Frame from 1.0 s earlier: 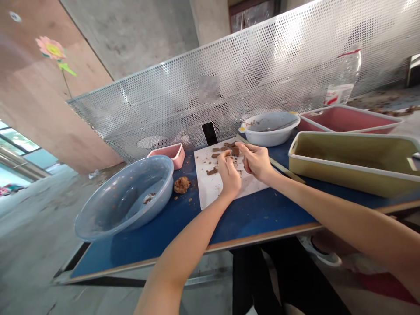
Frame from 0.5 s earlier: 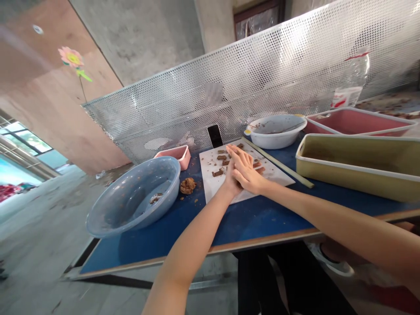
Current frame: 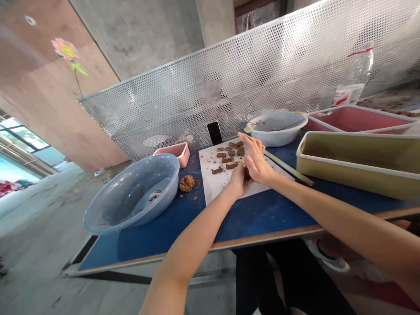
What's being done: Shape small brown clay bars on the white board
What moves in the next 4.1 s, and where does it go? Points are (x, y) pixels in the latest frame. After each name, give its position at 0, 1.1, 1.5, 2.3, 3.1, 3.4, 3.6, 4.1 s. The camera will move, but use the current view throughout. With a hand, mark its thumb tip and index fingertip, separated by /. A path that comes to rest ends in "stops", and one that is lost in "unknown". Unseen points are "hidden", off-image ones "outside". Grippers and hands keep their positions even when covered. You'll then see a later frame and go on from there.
right hand: (245, 158)/(240, 134) (243, 151)/(234, 141) (256, 141)/(238, 129) (237, 156)/(232, 136) (234, 158)/(234, 151) (236, 158)/(232, 149) (230, 169)/(221, 152) (237, 163)/(228, 140)

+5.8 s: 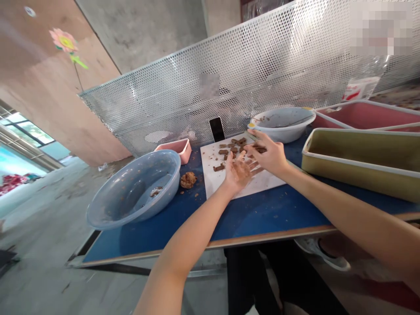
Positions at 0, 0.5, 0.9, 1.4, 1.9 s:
brown clay lump: (259, 150) (261, 149) (261, 148) (236, 145) (226, 110)
left hand: (233, 150)/(249, 149) (233, 151)/(247, 151) (235, 151)/(249, 151) (228, 114)/(252, 112) (196, 69)/(198, 52)
right hand: (245, 147)/(247, 131) (251, 143)/(251, 131) (254, 143)/(253, 131) (240, 133)/(225, 104) (238, 64)/(208, 62)

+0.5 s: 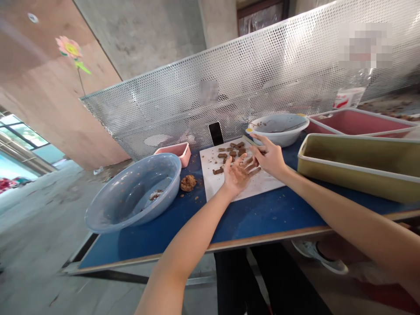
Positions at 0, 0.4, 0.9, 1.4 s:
brown clay lump: (259, 153) (259, 152) (236, 150) (227, 116)
left hand: (232, 155)/(246, 156) (234, 155)/(247, 155) (228, 121)/(250, 118) (200, 80)/(201, 65)
right hand: (249, 148)/(249, 136) (253, 147)/(251, 137) (240, 139)/(226, 111) (237, 76)/(210, 73)

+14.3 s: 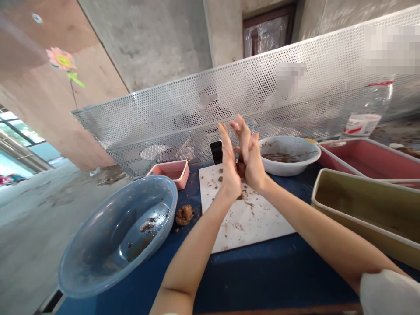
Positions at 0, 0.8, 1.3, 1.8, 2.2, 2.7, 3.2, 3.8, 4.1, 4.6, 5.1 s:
brown clay lump: (241, 167) (254, 163) (230, 151) (230, 155) (228, 152) (228, 149) (227, 148) (225, 150) (223, 151) (212, 197) (203, 234)
small brown clay piece: hidden hidden hidden hidden hidden hidden hidden hidden (236, 135) (239, 125) (242, 132)
left hand: (223, 135)/(223, 118) (249, 148)/(254, 168) unknown
right hand: (251, 133)/(236, 113) (285, 114)/(264, 105) (229, 158)/(230, 151) (226, 161)/(230, 160) (223, 157)/(227, 156) (223, 152)/(225, 151) (223, 149)/(226, 150) (225, 144)/(226, 148) (236, 131)/(234, 142) (242, 125)/(235, 134) (241, 129)/(237, 143)

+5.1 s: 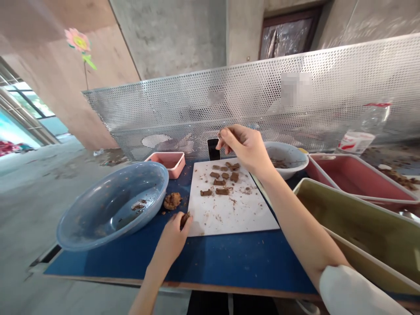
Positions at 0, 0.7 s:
small brown clay piece: (224, 133) (210, 152)
left hand: (188, 219)/(188, 222) (179, 172)/(192, 169)
right hand: (221, 130)/(221, 142) (201, 157)/(193, 150)

